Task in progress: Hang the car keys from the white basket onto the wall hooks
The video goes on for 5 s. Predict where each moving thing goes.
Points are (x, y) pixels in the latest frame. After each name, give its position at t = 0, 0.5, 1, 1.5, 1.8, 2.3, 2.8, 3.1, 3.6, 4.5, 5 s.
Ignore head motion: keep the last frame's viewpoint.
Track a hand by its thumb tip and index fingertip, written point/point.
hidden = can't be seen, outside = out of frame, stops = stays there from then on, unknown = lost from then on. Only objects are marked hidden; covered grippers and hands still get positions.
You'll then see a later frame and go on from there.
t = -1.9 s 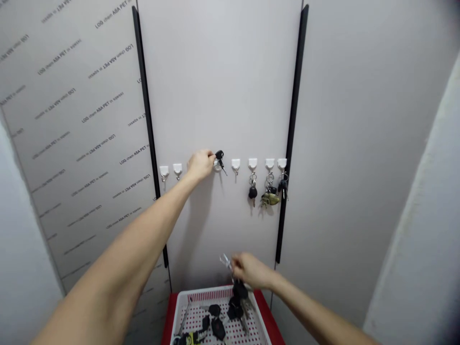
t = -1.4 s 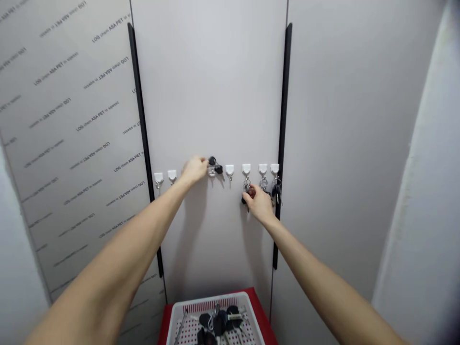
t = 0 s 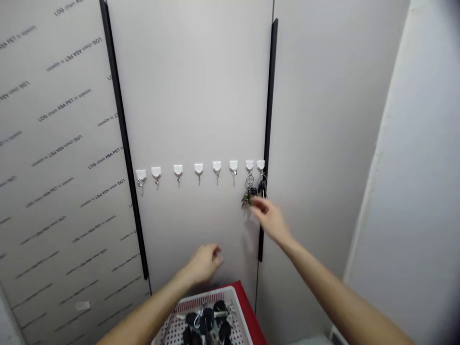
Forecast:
key with green tag and black strap: outside outside outside outside outside outside outside outside outside (140, 278) (131, 248)
keys with round gold-green ornament: (249, 196) (259, 194) (256, 173) (235, 287) (226, 313) outside stops
bunch of black keys: (262, 188) (272, 176) (265, 155) (239, 260) (221, 307) hidden hidden hidden hidden hidden hidden
left hand: (222, 259)/(222, 254) (256, 182)/(260, 186) (253, 154)/(255, 160) (234, 264)/(235, 272) (220, 313)/(220, 315) (186, 213)/(191, 241) (181, 242)/(183, 271) (161, 322)/(160, 330) outside/(170, 319) (152, 224)/(158, 229) (130, 195)/(137, 202)
right hand: (249, 215)/(245, 208) (268, 179)/(268, 170) (266, 159)/(263, 150) (241, 260)/(235, 252) (225, 298)/(222, 299) (214, 209)/(212, 236) (193, 241)/(198, 266) (175, 334)/(181, 342) (180, 324)/(179, 328) (148, 210)/(160, 197) (130, 186)/(137, 182)

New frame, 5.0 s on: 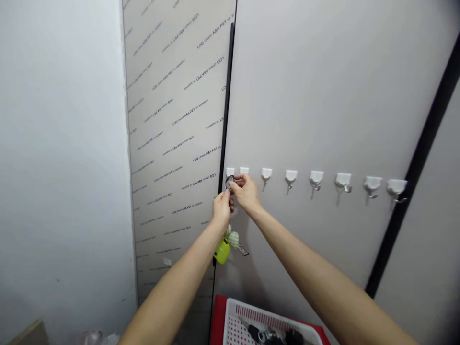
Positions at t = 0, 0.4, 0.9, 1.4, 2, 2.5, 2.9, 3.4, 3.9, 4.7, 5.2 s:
pair of black keys on a ring: hidden hidden hidden hidden (259, 337) (258, 339) (258, 344) (259, 296) (243, 191) (244, 198) (244, 198)
left hand: (230, 190)/(233, 197) (230, 197)/(232, 205) (227, 235)/(224, 221) outside/(261, 336) (257, 319)/(257, 311) (260, 320)/(257, 310) (261, 323)/(258, 313) (260, 287)/(252, 287) (244, 191)/(244, 186) outside/(271, 340) outside
right hand: (230, 182)/(233, 180) (229, 192)/(229, 187) (260, 274)/(257, 269) outside/(267, 326) (278, 343)/(274, 337) (266, 342)/(263, 339) outside/(262, 334) (261, 282)/(259, 289) (247, 183)/(245, 185) (284, 341)/(278, 338) outside/(271, 344)

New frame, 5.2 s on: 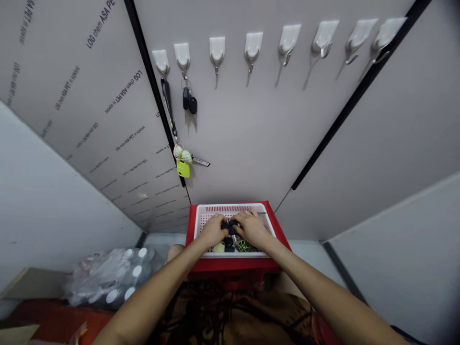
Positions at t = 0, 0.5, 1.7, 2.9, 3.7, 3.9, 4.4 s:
black keys with silver clip: (230, 226) (230, 221) (227, 221) (216, 116) stops
single black-headed key: hidden hidden hidden (226, 243) (228, 242) (228, 227) (222, 216)
left hand: (224, 230)/(228, 225) (225, 228)/(226, 221) (226, 211)/(229, 210) (221, 162)/(223, 154) (225, 240)/(228, 239) (225, 225)/(226, 230) (223, 219)/(225, 219)
right hand: (234, 227)/(230, 220) (234, 223)/(227, 215) (230, 221)/(227, 218) (239, 154)/(235, 151) (247, 227)/(242, 220) (246, 227)/(241, 220) (228, 222)/(223, 217)

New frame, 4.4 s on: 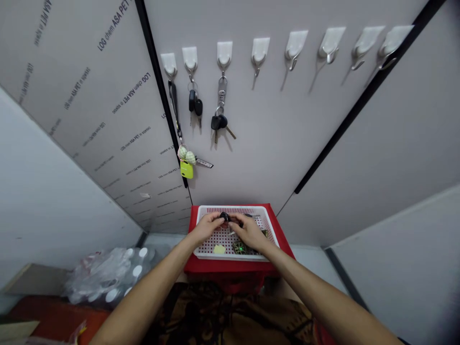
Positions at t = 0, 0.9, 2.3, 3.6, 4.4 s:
single black-headed key: (225, 218) (232, 196) (254, 92) stops
key bunch with large black fob: hidden hidden (241, 222) (250, 178) (280, 97)
left hand: (226, 220)/(228, 221) (232, 202)/(230, 194) (234, 227)/(238, 216) (258, 182)/(256, 171) (271, 121)/(263, 111)
right hand: (230, 224)/(225, 218) (237, 194)/(237, 197) (246, 226)/(239, 214) (258, 169)/(255, 174) (305, 75)/(298, 73)

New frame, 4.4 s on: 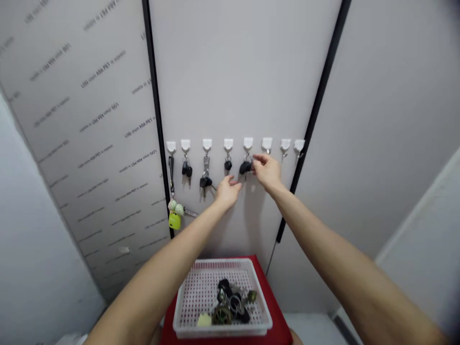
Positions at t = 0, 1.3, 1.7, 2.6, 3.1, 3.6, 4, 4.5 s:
keys with round gold-green ornament: (222, 315) (219, 291) (225, 291) (238, 238) (259, 175) (260, 179) stops
left hand: (240, 185)/(235, 177) (212, 292)/(221, 281) (224, 284)/(229, 280) (237, 230)/(240, 225) (258, 184)/(260, 171) (248, 204)/(250, 192) (216, 278)/(220, 268) (215, 282)/(219, 281)
right hand: (256, 161)/(253, 158) (227, 280)/(230, 286) (225, 267)/(229, 274) (242, 217)/(242, 220) (274, 154)/(273, 156) (274, 165)/(273, 161) (234, 271)/(229, 267) (219, 283)/(219, 282)

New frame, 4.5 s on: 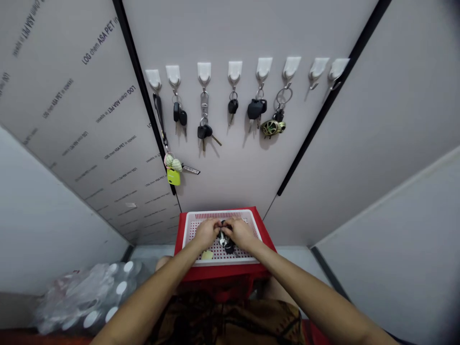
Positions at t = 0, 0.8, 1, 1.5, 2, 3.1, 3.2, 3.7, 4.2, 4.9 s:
bunch of black keys: (224, 228) (254, 188) (278, 155) (317, 92) (307, 103) stops
black keys with metal clasp ring: (229, 246) (229, 246) (229, 246) (229, 246) (229, 246) (234, 233) (241, 219) (329, 119) (332, 100) (350, 65)
left hand: (218, 229)/(222, 227) (256, 191)/(253, 186) (279, 163)/(278, 156) (322, 107)/(318, 82) (241, 203)/(241, 194) (228, 226)/(231, 227) (237, 215)/(241, 215) (324, 137)/(329, 118) (311, 146)/(313, 129) (244, 114)/(213, 64)
right hand: (222, 229)/(222, 228) (259, 181)/(257, 187) (287, 147)/(283, 152) (330, 72)/(322, 82) (295, 155)/(287, 146) (238, 228)/(237, 230) (246, 213)/(245, 216) (343, 102)/(345, 103) (346, 90)/(346, 89) (263, 109)/(293, 53)

